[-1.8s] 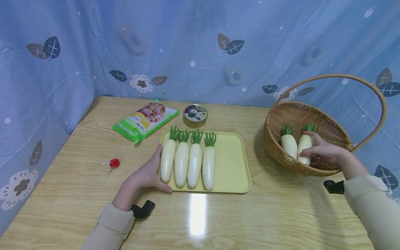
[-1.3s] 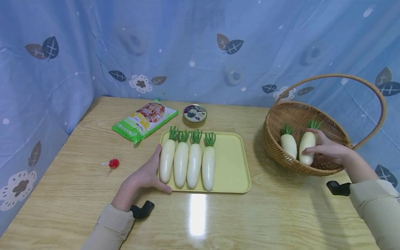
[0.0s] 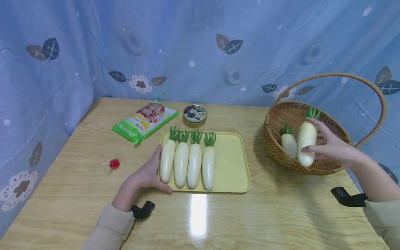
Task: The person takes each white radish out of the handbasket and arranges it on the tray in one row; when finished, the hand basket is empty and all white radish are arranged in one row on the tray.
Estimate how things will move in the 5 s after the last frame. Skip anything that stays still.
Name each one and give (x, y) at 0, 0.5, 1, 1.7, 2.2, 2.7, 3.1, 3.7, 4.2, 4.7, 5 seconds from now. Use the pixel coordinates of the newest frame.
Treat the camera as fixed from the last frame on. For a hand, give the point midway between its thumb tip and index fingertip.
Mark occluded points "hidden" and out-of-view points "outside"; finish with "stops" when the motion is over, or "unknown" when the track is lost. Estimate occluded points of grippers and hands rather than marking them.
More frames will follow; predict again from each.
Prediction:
white radish with green top: (307, 142) (291, 144) (276, 149) (258, 155) (247, 158) (236, 162) (230, 165) (223, 166) stops
right hand: (308, 131) (292, 134) (274, 139) (256, 146) (245, 150) (234, 154) (227, 158) (219, 159) stops

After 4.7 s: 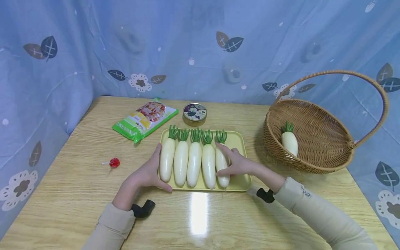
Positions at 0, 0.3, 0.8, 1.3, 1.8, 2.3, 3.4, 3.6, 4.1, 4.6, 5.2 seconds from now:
right hand: (218, 159) (219, 157) (226, 152) (242, 144) (265, 135) (285, 121) (290, 125) (289, 127) (286, 134) (285, 138) (288, 130)

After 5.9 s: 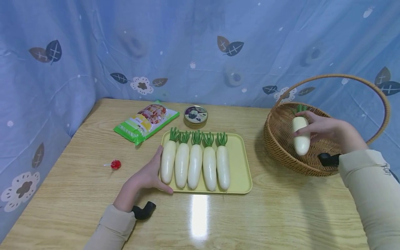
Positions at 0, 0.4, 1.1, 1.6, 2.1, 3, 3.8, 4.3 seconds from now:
white radish with green top: (301, 134) (304, 133) (301, 140) (291, 145) (276, 154) (252, 162) (241, 166) hidden
right hand: (298, 124) (301, 122) (297, 127) (288, 132) (272, 140) (247, 150) (237, 156) unknown

